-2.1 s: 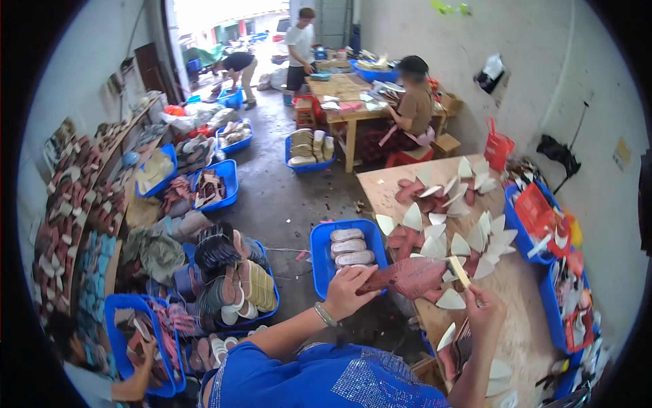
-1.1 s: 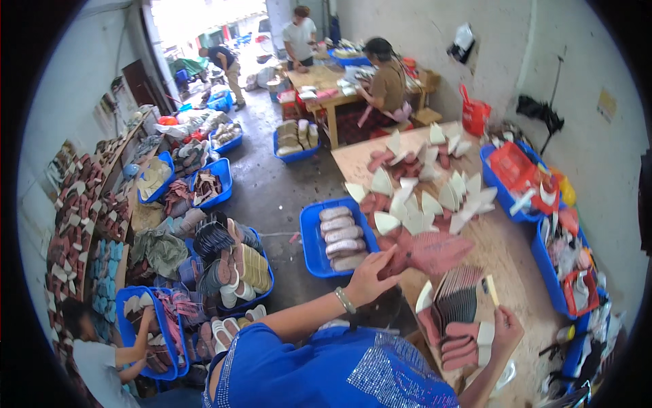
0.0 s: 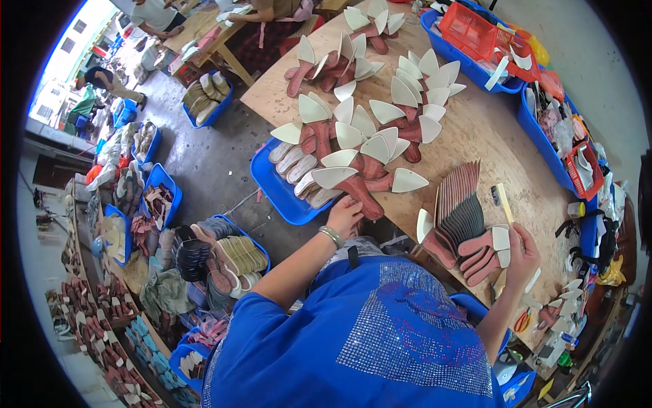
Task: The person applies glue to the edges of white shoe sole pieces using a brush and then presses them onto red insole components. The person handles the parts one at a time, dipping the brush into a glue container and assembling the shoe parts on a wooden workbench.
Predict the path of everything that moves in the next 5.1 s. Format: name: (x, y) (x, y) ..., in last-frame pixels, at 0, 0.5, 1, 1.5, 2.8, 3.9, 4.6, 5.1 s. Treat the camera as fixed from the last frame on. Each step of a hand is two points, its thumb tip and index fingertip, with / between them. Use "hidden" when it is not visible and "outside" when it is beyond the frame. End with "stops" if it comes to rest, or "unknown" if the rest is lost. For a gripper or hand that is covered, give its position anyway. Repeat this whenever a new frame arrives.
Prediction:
cream-handled glue brush: (505, 206) (507, 224) (513, 233) (512, 231) (521, 205) (517, 196) (523, 206) (542, 278)
red insole with white toe: (348, 186) (367, 182) (368, 181) (369, 179) (364, 178) stops
left hand: (360, 202)/(362, 196) (382, 194)/(379, 192) (377, 195)/(375, 194) (378, 194)/(376, 194) (362, 212)/(401, 195) unknown
right hand: (514, 232)/(516, 226) (513, 250)/(515, 245) (516, 260)/(519, 255) (515, 259)/(519, 252) (527, 231)/(530, 222) (528, 221)/(526, 207) (532, 234)/(531, 219) (540, 300)/(536, 292)

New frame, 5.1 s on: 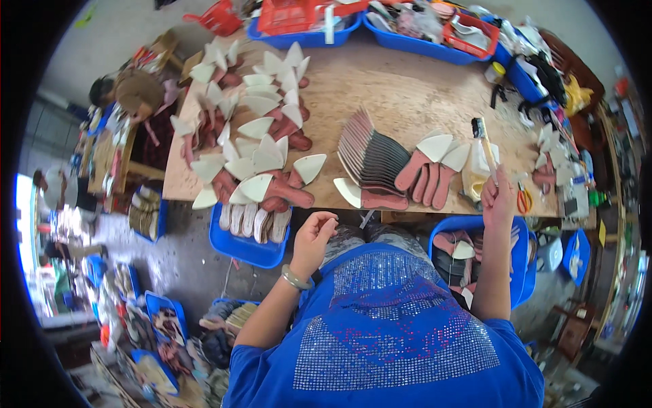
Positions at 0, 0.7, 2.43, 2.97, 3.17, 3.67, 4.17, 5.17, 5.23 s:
cream-handled glue brush: (487, 148) (493, 222) (481, 199) (500, 211) (505, 211) (506, 216) (505, 211) (501, 169) (498, 169)
white plastic glue container: (480, 168) (480, 168) (480, 168) (480, 168) (480, 168) (482, 168) (483, 157) stops
left hand: (332, 222)/(335, 218) (380, 195)/(379, 190) (423, 152)/(422, 141) (442, 149)/(442, 129) (469, 171)/(477, 139) (470, 175)/(492, 151) (470, 159)/(495, 145) (471, 152)/(494, 139) (471, 152)/(494, 138)
right hand: (502, 168)/(493, 164) (500, 241)/(491, 240) (484, 209)/(485, 211) (498, 223)/(494, 221) (501, 220)/(499, 218) (503, 226)/(501, 224) (503, 221)/(500, 219) (493, 177)/(497, 178) (491, 178)/(495, 179)

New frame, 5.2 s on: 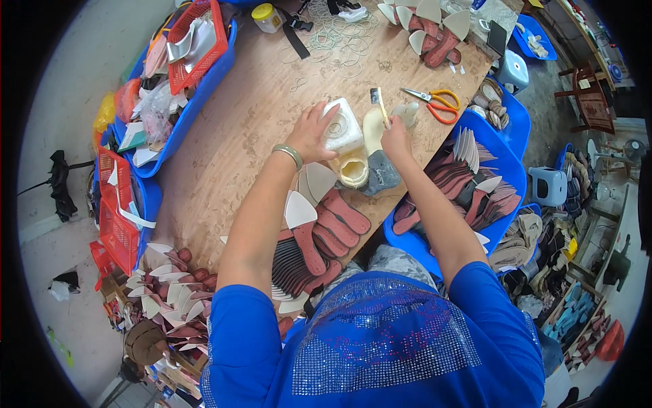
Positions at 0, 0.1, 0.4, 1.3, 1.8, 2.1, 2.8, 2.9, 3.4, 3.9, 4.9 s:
cream-handled glue brush: (382, 108) (379, 111) (380, 119) (460, 113) (426, 193) (403, 196) (363, 209) (363, 203) (352, 192) (359, 195) (428, 171)
cream insole: (373, 131) (373, 131) (369, 131) (433, 117) (400, 208) (382, 212) (348, 221) (344, 213) (343, 211) (349, 209) (349, 209)
right hand: (383, 129)/(388, 121) (382, 130)/(388, 123) (379, 138)/(388, 131) (442, 125)/(450, 127) (408, 210)/(416, 209) (391, 213)/(399, 210) (367, 218)/(371, 212) (369, 212)/(371, 206) (366, 197)/(365, 196) (372, 200)/(373, 198) (406, 177)/(415, 181)

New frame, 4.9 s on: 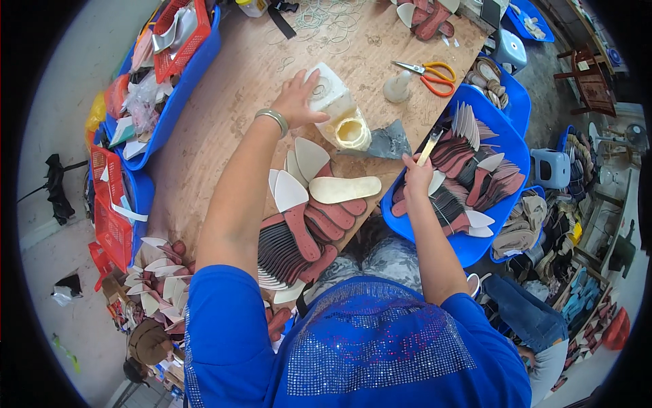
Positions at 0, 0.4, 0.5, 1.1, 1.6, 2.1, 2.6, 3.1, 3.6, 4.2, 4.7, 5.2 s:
cream-handled glue brush: (428, 148) (439, 160) (441, 158) (356, 163) (374, 179) (378, 175) (435, 166) (411, 152) (411, 149) (383, 178) (335, 198) (303, 197)
red insole with white toe: (295, 214) (295, 214) (295, 214) (295, 214) (295, 214) (295, 214) (295, 214) (295, 214) (295, 214) (295, 214) (295, 209) (267, 200)
cream insole: (345, 189) (345, 189) (345, 189) (345, 189) (345, 189) (344, 189) (374, 179) (368, 176) (366, 174) stops
large fanned stack of red and black insoles: (280, 250) (280, 250) (280, 250) (280, 250) (280, 250) (280, 250) (280, 250) (280, 250) (280, 250) (280, 250) (261, 257) (243, 242)
bunch of red insoles with white toes: (324, 205) (324, 205) (324, 205) (324, 205) (324, 205) (324, 205) (324, 205) (324, 205) (324, 205) (324, 205) (292, 222) (276, 208)
small stack of red insoles with white toes: (310, 272) (310, 272) (310, 272) (310, 272) (310, 272) (310, 272) (310, 272) (310, 272) (310, 272) (310, 272) (304, 276) (293, 276)
right hand: (404, 154)/(415, 158) (417, 163)/(422, 168) (414, 164)/(420, 167) (367, 167)/(366, 167) (382, 185)/(378, 177) (378, 187)/(380, 182) (413, 184)/(416, 181) (401, 171)/(401, 171) (400, 166)/(399, 165) (379, 195)/(378, 190) (344, 210)/(341, 206) (314, 211)/(309, 207)

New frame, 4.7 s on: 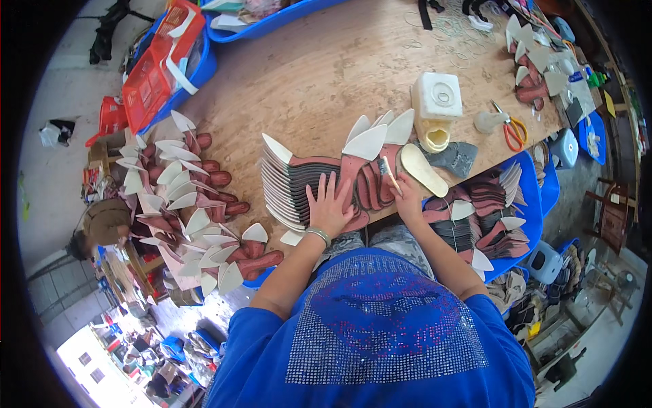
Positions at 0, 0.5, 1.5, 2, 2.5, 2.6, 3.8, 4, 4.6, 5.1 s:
cream-handled glue brush: (390, 174) (362, 158) (373, 151) (374, 125) (379, 127) (383, 128) (445, 145) stops
red insole with white toe: (354, 163) (333, 141) (342, 139) (340, 118) (329, 121) (329, 121) (314, 128) (336, 131) (391, 180) (391, 178)
large fanned stack of red and black insoles: (302, 188) (294, 163) (298, 156) (293, 129) (297, 135) stops
bunch of red insoles with white toes: (377, 166) (361, 148) (363, 148) (359, 133) (360, 132) (360, 123) stops
small stack of red insoles with white toes: (331, 226) (323, 221) (316, 208) (307, 185) (291, 195) (289, 195) (314, 195) stops
left hand: (352, 208)/(346, 179) (335, 185)/(323, 160) (294, 201)/(288, 200) (275, 163)/(274, 166) (292, 197)/(270, 187) (300, 192)/(284, 177) (324, 98)/(319, 94) (332, 126)/(339, 117) (383, 192)/(374, 170) (380, 193)/(382, 187)
right hand: (392, 189)/(391, 184) (364, 175)/(362, 169) (373, 169)/(370, 165) (374, 146)/(371, 143) (371, 149)/(371, 143) (377, 148)/(377, 144) (453, 162)/(455, 160) stops

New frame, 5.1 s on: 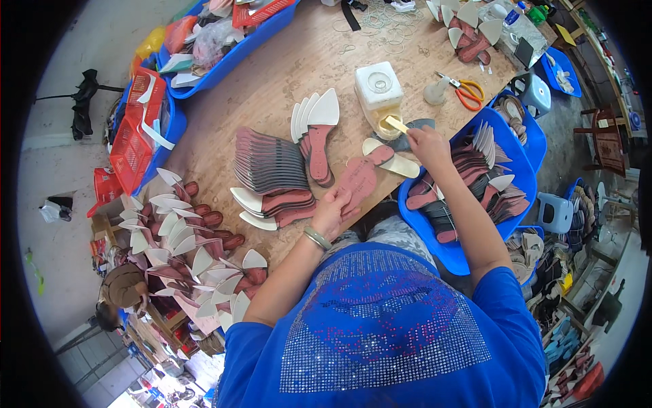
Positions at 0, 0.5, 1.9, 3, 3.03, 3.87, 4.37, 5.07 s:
cream-handled glue brush: (399, 126) (396, 123) (397, 155) (377, 159) (371, 162) (410, 138) (397, 124) (401, 162)
left hand: (349, 191)/(352, 186) (350, 194)/(352, 189) (332, 190)/(331, 185) (335, 189)/(330, 185) (334, 189)/(330, 185) (342, 195)/(324, 170) (344, 194)/(345, 198) (345, 193)/(351, 199)
right hand: (412, 137)/(413, 137) (408, 130)/(411, 132) (404, 164)/(406, 162) (393, 173)/(393, 169) (389, 176)/(388, 172) (420, 147)/(421, 147) (406, 130)/(407, 130) (413, 170)/(413, 168)

